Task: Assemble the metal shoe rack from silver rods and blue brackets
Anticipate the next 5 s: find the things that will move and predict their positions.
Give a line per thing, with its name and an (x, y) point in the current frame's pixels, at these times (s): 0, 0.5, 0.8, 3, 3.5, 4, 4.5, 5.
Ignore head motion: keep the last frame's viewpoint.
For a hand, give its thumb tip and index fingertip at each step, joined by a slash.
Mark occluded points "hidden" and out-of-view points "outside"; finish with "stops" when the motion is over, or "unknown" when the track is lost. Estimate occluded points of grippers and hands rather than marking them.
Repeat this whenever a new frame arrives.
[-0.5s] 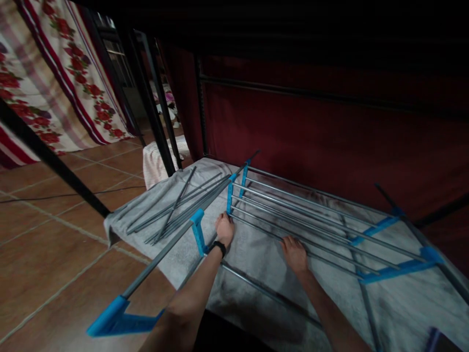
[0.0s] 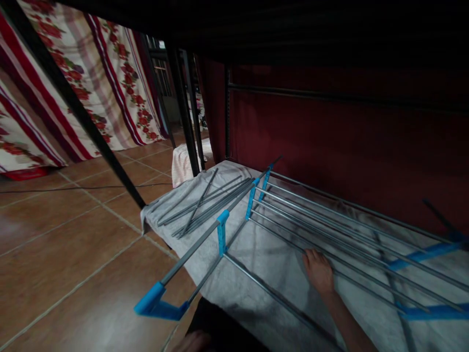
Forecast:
silver metal rod: (200, 201) (200, 201) (203, 195) hidden hidden (292, 315) (287, 298) (289, 289)
right hand: (307, 257)/(305, 254) (307, 257)/(304, 254) (307, 256)/(304, 252) (310, 258)/(305, 251) (323, 270)/(319, 253) (351, 297)/(350, 289) (383, 327)/(387, 325) (378, 328)/(384, 327)

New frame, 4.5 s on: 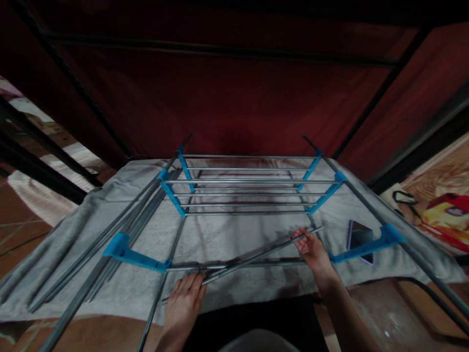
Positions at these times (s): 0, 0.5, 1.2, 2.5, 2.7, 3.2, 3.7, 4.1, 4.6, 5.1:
metal shoe rack frame with blue brackets: (245, 205) (245, 205) (247, 204) (246, 195) (246, 193) (245, 188) stops
silver metal rod: (242, 264) (241, 256) (224, 252) (184, 243) (184, 239) (188, 229) (190, 229) (200, 240) (228, 243) (241, 236)
left hand: (203, 283)/(205, 277) (221, 266)/(225, 258) (198, 267)/(201, 261) (162, 253)/(169, 237) (165, 246)/(171, 233) (169, 239)/(174, 228) (172, 237)/(176, 228) (178, 253)/(182, 242) (198, 252)/(207, 244) (214, 242)/(220, 236)
right hand: (301, 233)/(303, 230) (300, 235)/(302, 233) (313, 207)/(323, 205) (313, 181)/(315, 188) (313, 179)/(314, 187) (308, 175)/(307, 183) (303, 176)/(307, 180) (285, 204)/(288, 193) (276, 230)/(270, 224) (289, 231)/(282, 227)

